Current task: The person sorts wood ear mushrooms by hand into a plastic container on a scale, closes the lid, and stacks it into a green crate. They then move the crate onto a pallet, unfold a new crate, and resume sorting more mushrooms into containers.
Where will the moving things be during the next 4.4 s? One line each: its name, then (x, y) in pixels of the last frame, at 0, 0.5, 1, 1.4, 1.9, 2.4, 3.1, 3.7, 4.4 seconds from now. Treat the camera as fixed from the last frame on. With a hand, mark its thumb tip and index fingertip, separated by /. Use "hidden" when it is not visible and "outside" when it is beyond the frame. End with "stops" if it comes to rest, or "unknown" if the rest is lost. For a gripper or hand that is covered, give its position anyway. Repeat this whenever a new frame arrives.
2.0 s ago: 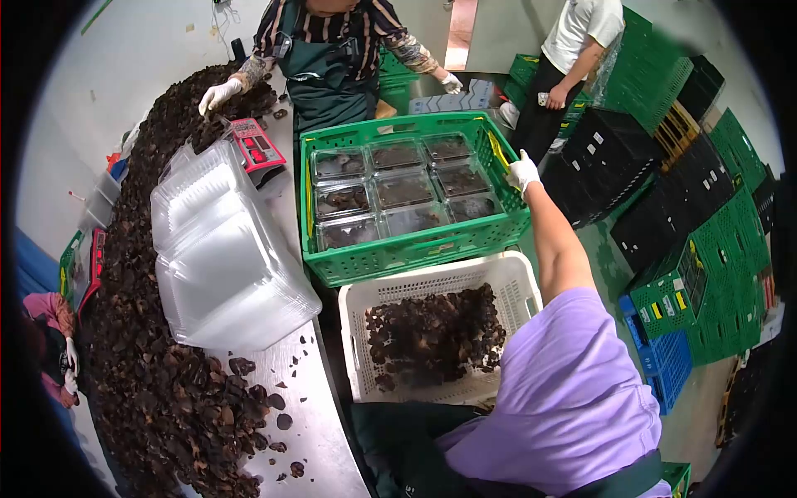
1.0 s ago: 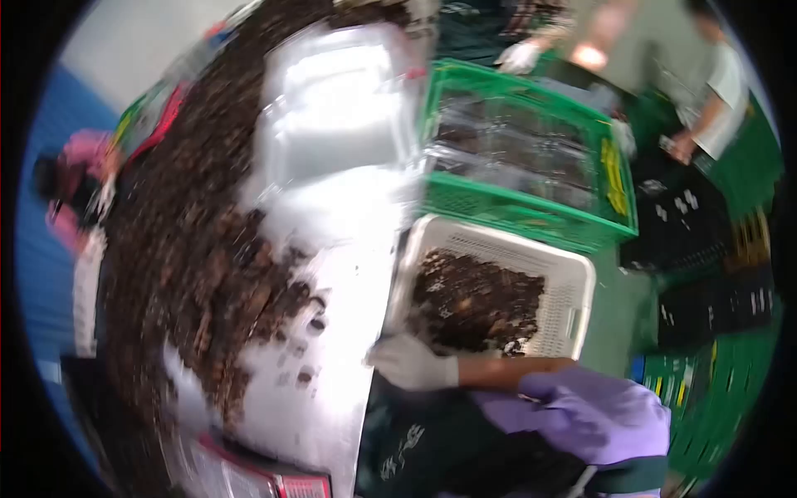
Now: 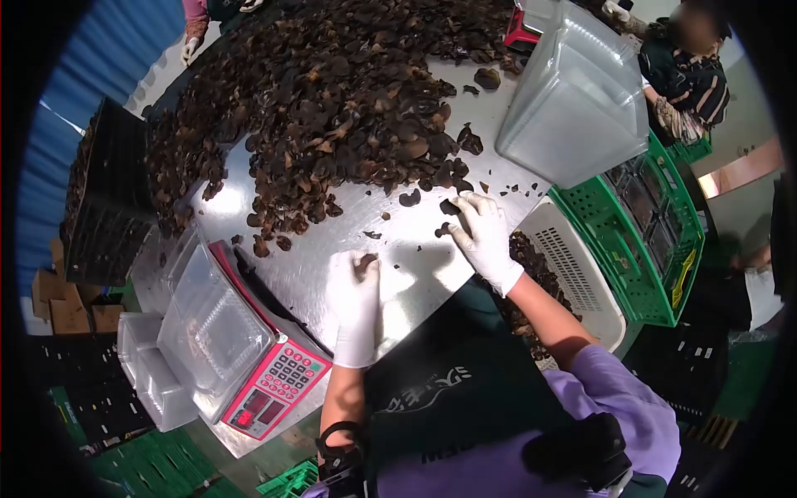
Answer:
left hand: (371, 264)/(363, 260) (329, 263)/(291, 247) (431, 239)/(392, 214) (423, 281)/(384, 256) (463, 287)/(433, 255) (323, 243)/(287, 228) (378, 251)/(341, 236) (383, 247)/(348, 231) (370, 253)/(336, 233)
right hand: (450, 228)/(456, 200) (437, 229)/(438, 214) (481, 206)/(479, 198) (528, 208)/(525, 203) (509, 217)/(507, 211) (398, 224)/(390, 203) (440, 251)/(449, 217) (443, 250)/(448, 219) (453, 196)/(458, 170)

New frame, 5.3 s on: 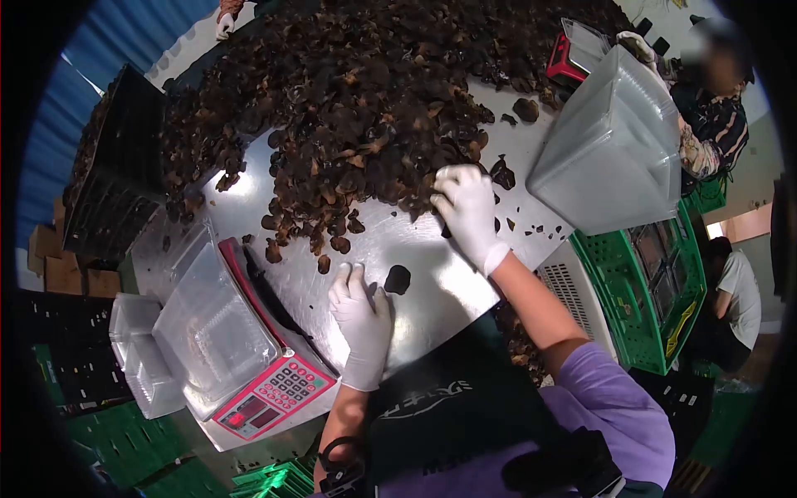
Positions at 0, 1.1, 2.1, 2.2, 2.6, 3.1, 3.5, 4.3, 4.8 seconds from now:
large brown wood ear mushroom piece: hidden (416, 256) (416, 256) (413, 259) (416, 253) (475, 280) hidden hidden hidden
left hand: (377, 292)/(360, 267) (371, 298)/(360, 282) (404, 261)/(397, 261) (400, 260)/(395, 259) (419, 264)/(398, 244) (485, 300)/(473, 264) (397, 254)/(388, 237) (390, 309)/(377, 297) (364, 255)/(359, 236)
right hand: (434, 205)/(433, 193) (443, 192)/(434, 176) (562, 289)/(568, 273) (560, 279)/(567, 263) (551, 279)/(555, 264) (578, 270)/(584, 258) (481, 246)/(480, 229) (503, 285)/(504, 269) (420, 286)/(415, 272)

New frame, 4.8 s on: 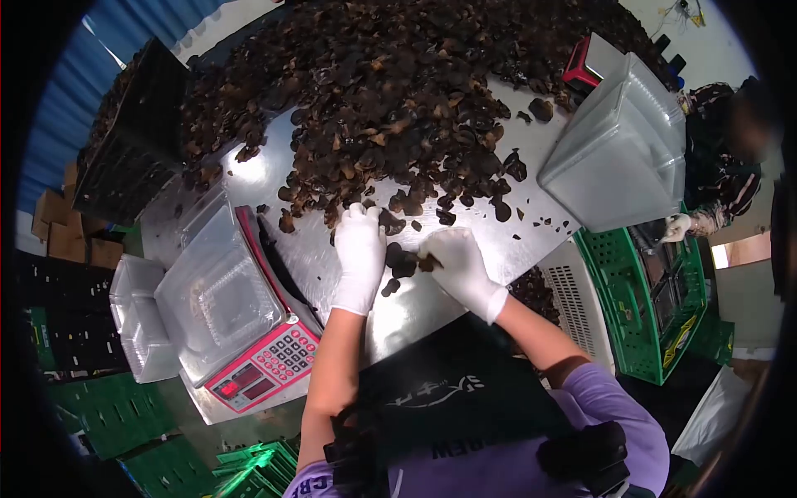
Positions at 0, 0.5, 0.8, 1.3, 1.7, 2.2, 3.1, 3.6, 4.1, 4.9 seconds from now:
first handful of wood ear mushrooms: hidden hidden hidden (411, 263) (411, 263) (411, 263) (411, 263) (393, 272) (393, 266) (413, 270)
left hand: (377, 230)/(374, 212) (373, 277)/(365, 266) (390, 229)/(390, 218) (376, 242)/(379, 231) (398, 193)/(397, 190) (505, 326)/(522, 312) (392, 288)/(357, 262) (403, 287)/(355, 260) (402, 287)/(358, 259) (361, 222)/(341, 217)
right hand: (430, 264)/(426, 250) (405, 208)/(400, 195) (420, 266)/(416, 253) (426, 196)/(426, 190) (516, 236)/(516, 230) (526, 251)/(520, 241) (514, 311)/(520, 289) (422, 250)/(423, 241) (467, 250)/(469, 243) (389, 210)/(385, 200)

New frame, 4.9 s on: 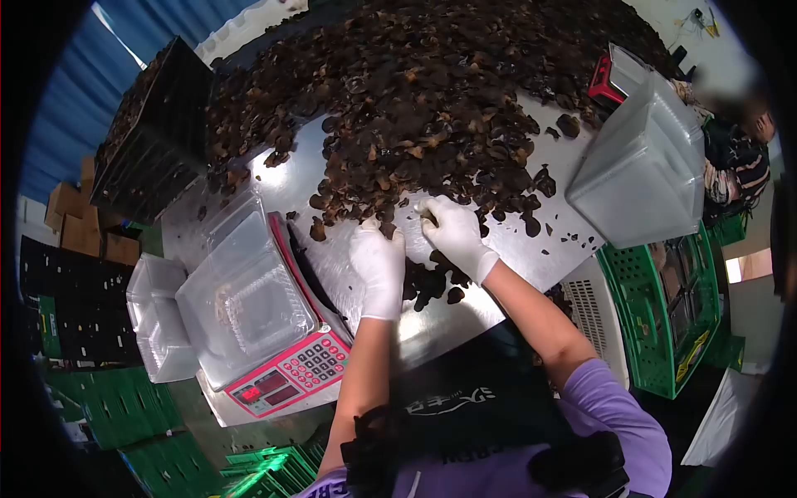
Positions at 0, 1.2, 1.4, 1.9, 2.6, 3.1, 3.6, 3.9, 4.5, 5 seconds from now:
first handful of wood ear mushrooms: (432, 281) (432, 281) (432, 281) (432, 281) (432, 281) (444, 281) (430, 277) (231, 319) (247, 322) (247, 322)
left hand: (395, 233)/(375, 227) (436, 269)/(434, 256) (466, 232)/(461, 218) (542, 317)/(548, 302) (417, 325)/(393, 283) (422, 318)/(407, 245) (420, 286)/(415, 269) (244, 333)/(220, 305) (293, 355)/(270, 326) (407, 299)/(402, 287)
right hand: (424, 223)/(419, 212) (472, 242)/(481, 238) (484, 271)/(489, 264) (533, 230)/(541, 223) (526, 225)/(524, 217) (468, 311)/(464, 252) (423, 294)/(420, 268) (258, 334)/(229, 291) (344, 199)/(347, 169) (463, 261)/(463, 229)

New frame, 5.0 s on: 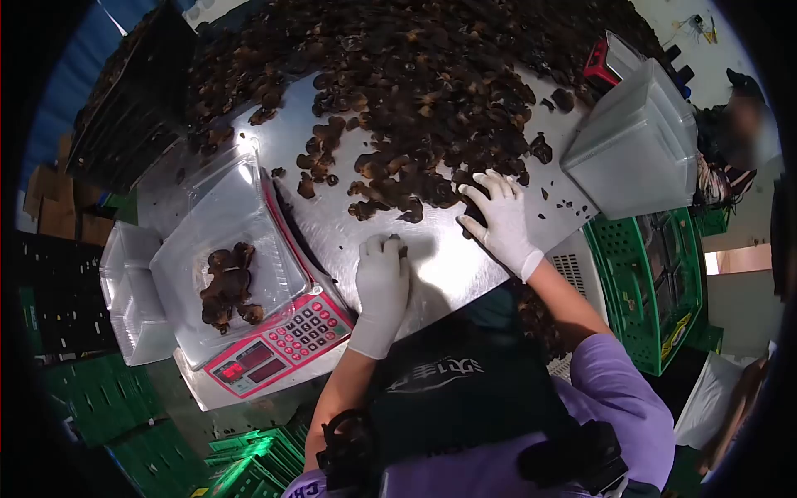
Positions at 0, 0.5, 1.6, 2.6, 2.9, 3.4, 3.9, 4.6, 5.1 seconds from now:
second handful of wood ear mushrooms: hidden hidden (494, 221) (494, 221) (494, 221) (509, 224) (465, 233) (216, 292) (235, 286)
left hand: (403, 260)/(398, 246) (389, 203)/(379, 186) (387, 196)/(402, 179) (457, 201)/(457, 184) (454, 222)/(460, 216) (482, 231)/(478, 210) (452, 249)/(448, 229) (210, 304)/(193, 280) (402, 268)/(405, 251)
right hand: (462, 220)/(464, 187) (442, 218)/(445, 185) (529, 189)/(521, 179) (526, 193)/(526, 194) (553, 201)/(550, 200) (522, 233)/(522, 208) (474, 248)/(462, 219) (245, 296)/(221, 266) (474, 219)/(474, 211)

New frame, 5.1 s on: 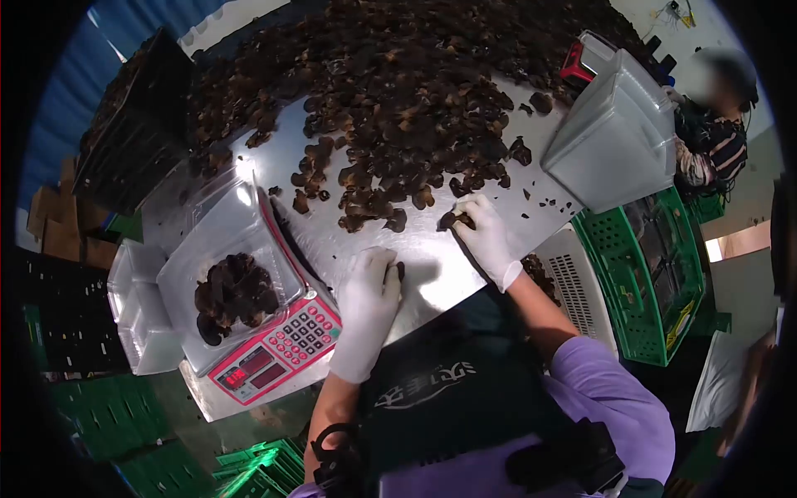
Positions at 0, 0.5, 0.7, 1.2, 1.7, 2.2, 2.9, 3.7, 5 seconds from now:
small bunch of brown wood ear mushrooms: hidden hidden hidden hidden (394, 209) (228, 284) (237, 281) (237, 281) hidden
small bunch of dark wood ear mushrooms: hidden hidden hidden (503, 177) (460, 216) (471, 226) (243, 257) hidden hidden
left hand: (388, 269)/(390, 253) (400, 230)/(392, 223) (384, 209)/(388, 198) (418, 179)/(405, 176) (376, 200)/(387, 194) (216, 289)/(201, 278) (191, 334)/(173, 324) (271, 355)/(262, 340) (395, 270)/(394, 255)
right hand: (457, 222)/(456, 214) (433, 180)/(435, 170) (426, 171)/(428, 162) (517, 168)/(497, 152) (457, 220)/(462, 208) (466, 229)/(469, 224) (236, 274)/(234, 255) (398, 213)/(392, 190) (429, 212)/(427, 189)

